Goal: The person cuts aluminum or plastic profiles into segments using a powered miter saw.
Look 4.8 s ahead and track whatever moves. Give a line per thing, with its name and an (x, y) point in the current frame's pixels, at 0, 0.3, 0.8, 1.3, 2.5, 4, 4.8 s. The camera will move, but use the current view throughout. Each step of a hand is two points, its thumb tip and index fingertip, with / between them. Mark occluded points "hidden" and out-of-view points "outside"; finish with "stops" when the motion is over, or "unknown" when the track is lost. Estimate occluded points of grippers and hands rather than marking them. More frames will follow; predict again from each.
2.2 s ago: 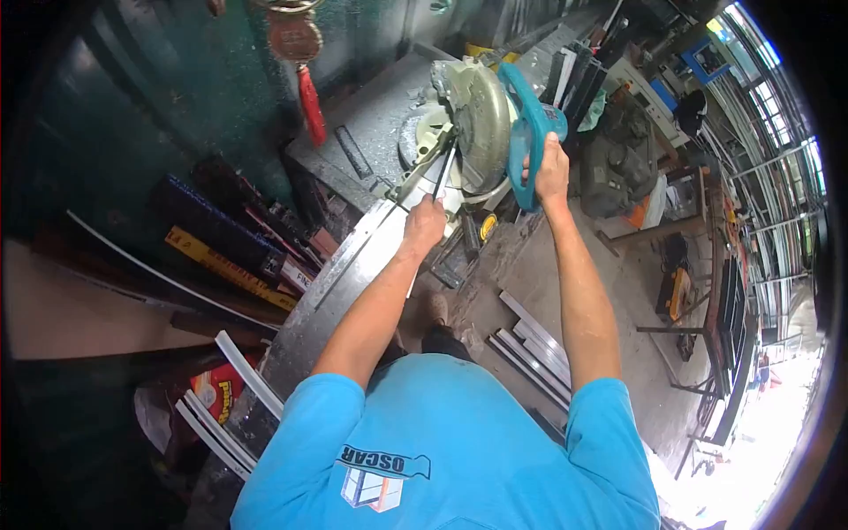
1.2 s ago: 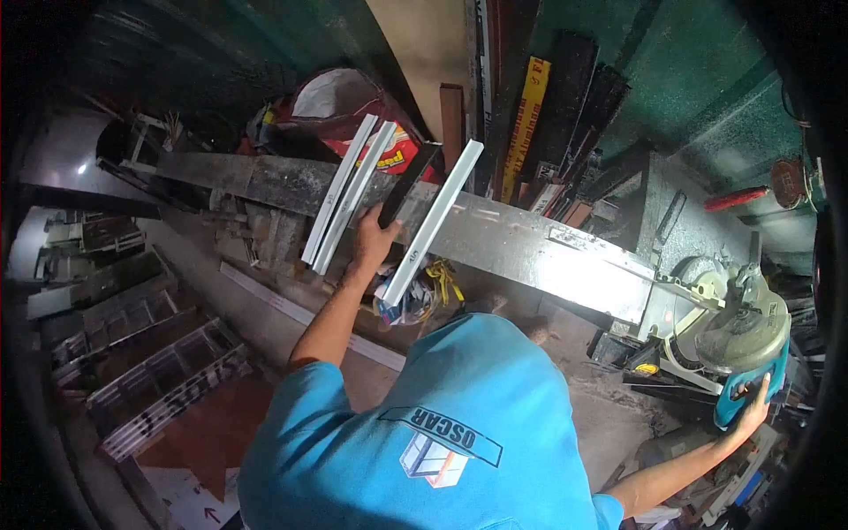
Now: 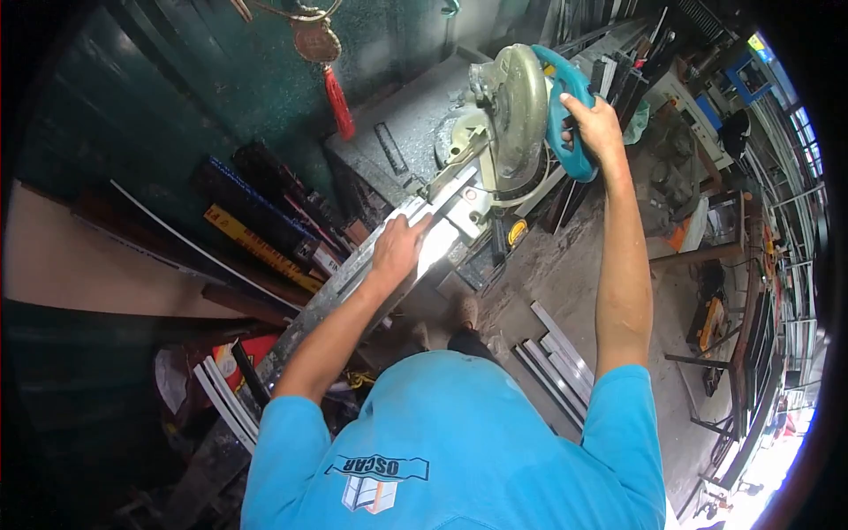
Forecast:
black and white profile strip: (411, 228) (426, 202) (429, 204) stops
left hand: (418, 237)/(429, 217) (432, 206)/(445, 189) (436, 205)/(449, 177) stops
right hand: (563, 95)/(564, 109) (561, 96)/(567, 107) (596, 75)/(573, 107) (587, 60)/(569, 91) (592, 89)/(569, 120) (588, 99)/(569, 125) (588, 114)/(564, 136)

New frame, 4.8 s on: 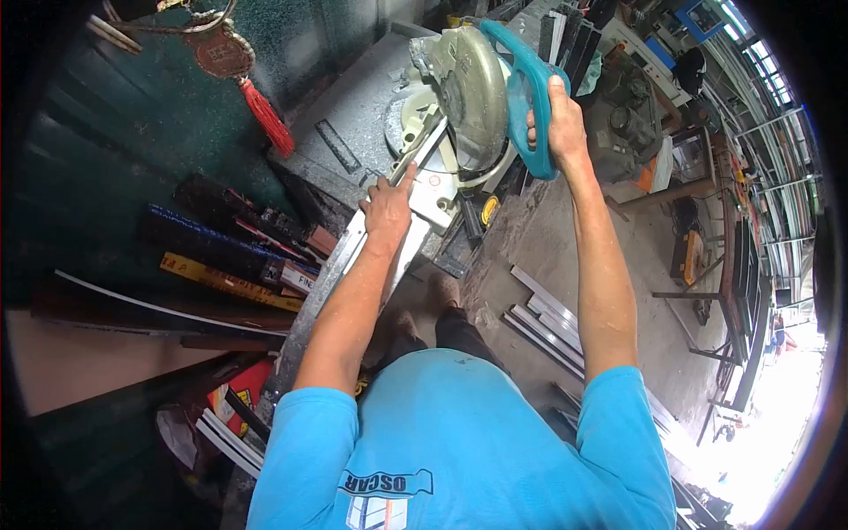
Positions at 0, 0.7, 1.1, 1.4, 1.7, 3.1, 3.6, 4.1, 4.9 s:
miter saw with teal handle: (490, 97) (491, 111) (490, 114) (499, 94) (500, 82) (502, 82) (495, 89) (483, 90) (481, 84)
black and white profile strip: (394, 193) (394, 195) (394, 195) (388, 216) (416, 239) (438, 266) (358, 244) (385, 211) (390, 200)
left hand: (398, 198)/(412, 165) (398, 198)/(411, 165) (400, 199)/(410, 167) (385, 225)/(382, 208) (401, 262)/(408, 248) (423, 271)/(447, 285) (378, 234)/(381, 215) (397, 201)/(404, 180) (395, 200)/(410, 165)
right hand: (558, 78)/(531, 104) (554, 103)/(527, 122) (547, 120)/(523, 129) (560, 65)/(533, 93) (559, 52)/(535, 83) (563, 55)/(534, 90) (563, 50)/(534, 81) (562, 50)/(533, 86) (559, 35)/(530, 69)

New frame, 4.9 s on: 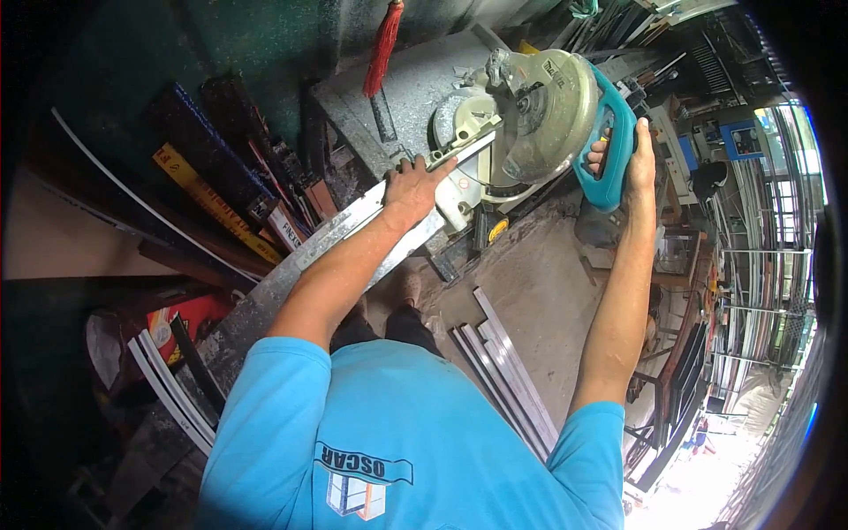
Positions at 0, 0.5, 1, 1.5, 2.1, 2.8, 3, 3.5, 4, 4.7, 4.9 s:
right hand: (645, 119)/(605, 131) (644, 119)/(605, 133) (643, 117)/(605, 131) (645, 110)/(611, 127) (635, 134)/(601, 147) stops

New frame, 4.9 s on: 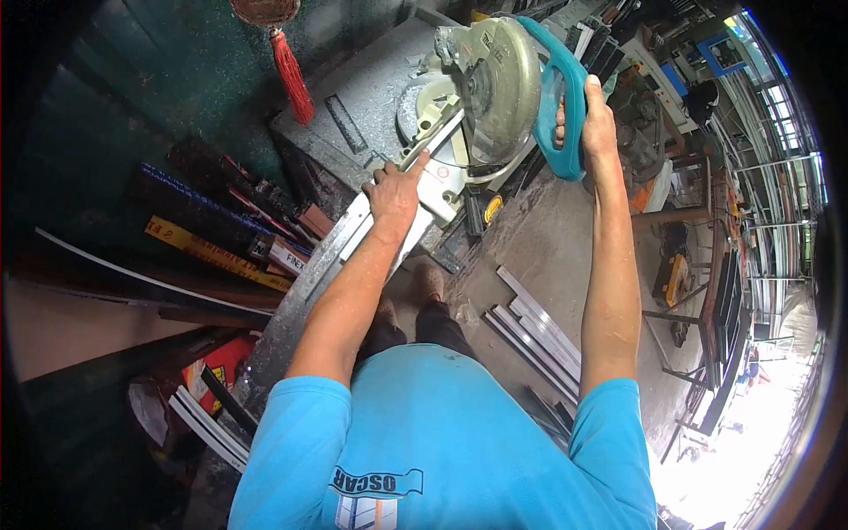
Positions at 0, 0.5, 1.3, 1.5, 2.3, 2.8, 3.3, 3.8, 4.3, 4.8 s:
miter saw with teal handle: (515, 95) (514, 99) (517, 112) (524, 94) (538, 83) (536, 85) (524, 88) (523, 89) (518, 92) (518, 93)
black and white profile strip: (401, 183) (401, 183) (397, 184) (383, 205) (406, 253) (394, 258) (411, 218) (431, 195) stops
left hand: (405, 182)/(423, 153) (405, 183)/(423, 153) (402, 187)/(415, 159) (386, 208)/(388, 182) (387, 281)/(401, 265) (387, 260)/(399, 261) (424, 204)/(411, 194) (443, 173)/(436, 174) stops
right hand: (593, 77)/(563, 100) (592, 88)/(557, 108) (581, 115)/(548, 133) (596, 62)/(564, 88) (601, 60)/(566, 91) (599, 58)/(564, 90) (594, 57)/(559, 83) (596, 65)/(566, 91) (594, 74)/(562, 98) (593, 79)/(563, 103)

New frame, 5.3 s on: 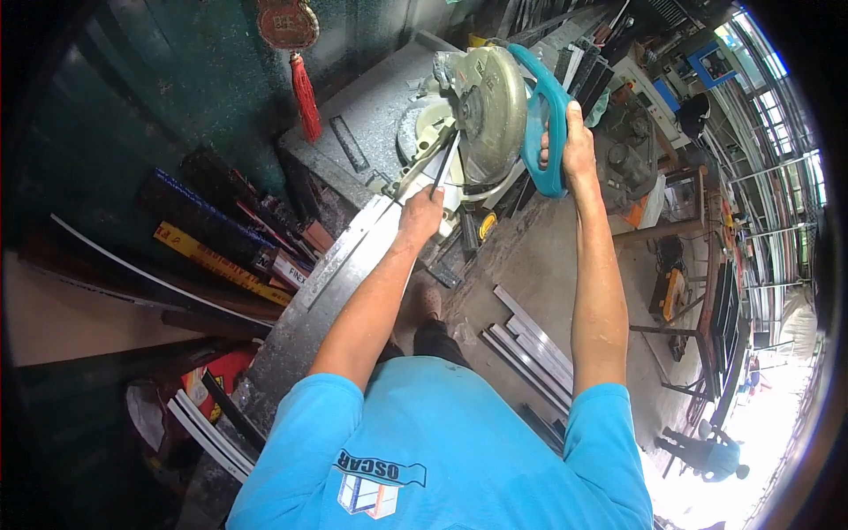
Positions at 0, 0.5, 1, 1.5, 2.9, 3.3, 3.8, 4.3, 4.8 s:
miter saw with teal handle: (506, 117) (504, 122) (505, 126) (504, 128) (512, 96) (513, 96) (515, 95) (513, 94) (510, 109)
black and white profile strip: (431, 205) (429, 205) (429, 205) (429, 206) (387, 239) (384, 237) (393, 202) (400, 198) (401, 198)
left hand: (440, 188)/(435, 189) (440, 188)/(435, 190) (441, 188)/(437, 190) (441, 189)/(436, 190) (379, 223)/(400, 229) (376, 220)/(406, 222) (403, 212)/(413, 190) (410, 196)/(420, 175) (410, 195)/(420, 175)
right hand: (576, 102)/(547, 125) (571, 114)/(544, 133) (569, 124)/(540, 142) (563, 135)/(536, 154) (582, 52)/(556, 84) (581, 52)/(557, 84) (582, 52)/(557, 84) (581, 52)/(558, 86) (579, 84)/(553, 118)

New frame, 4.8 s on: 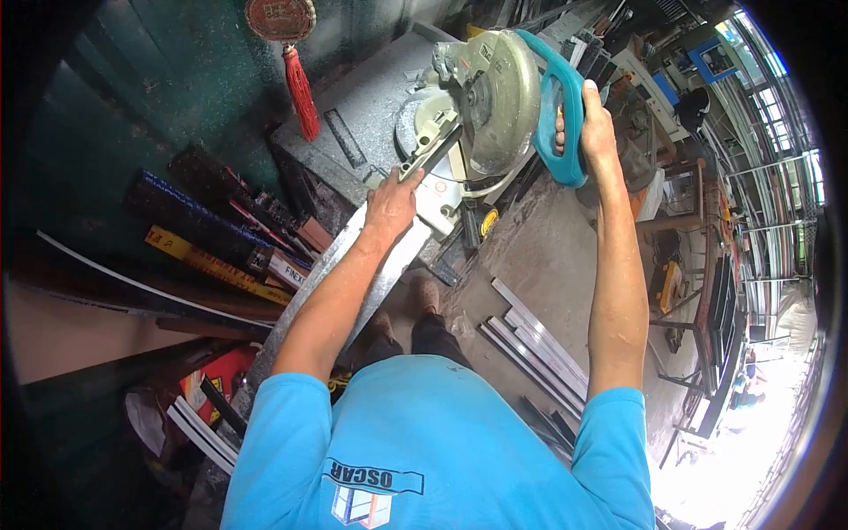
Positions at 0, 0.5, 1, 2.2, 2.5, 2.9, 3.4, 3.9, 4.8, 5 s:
miter saw with teal handle: (517, 105) (513, 109) (513, 110) (513, 111) (513, 113) (512, 117) (510, 123) (510, 126) (509, 131) (513, 118)
right hand: (591, 82)/(561, 115) (589, 91)/(559, 119) (587, 96)/(556, 124) (585, 96)/(557, 120) (584, 98)/(556, 122) (581, 107)/(553, 128) (580, 122)/(547, 140) (576, 128)/(545, 145) (566, 143)/(538, 157) (579, 112)/(549, 133)

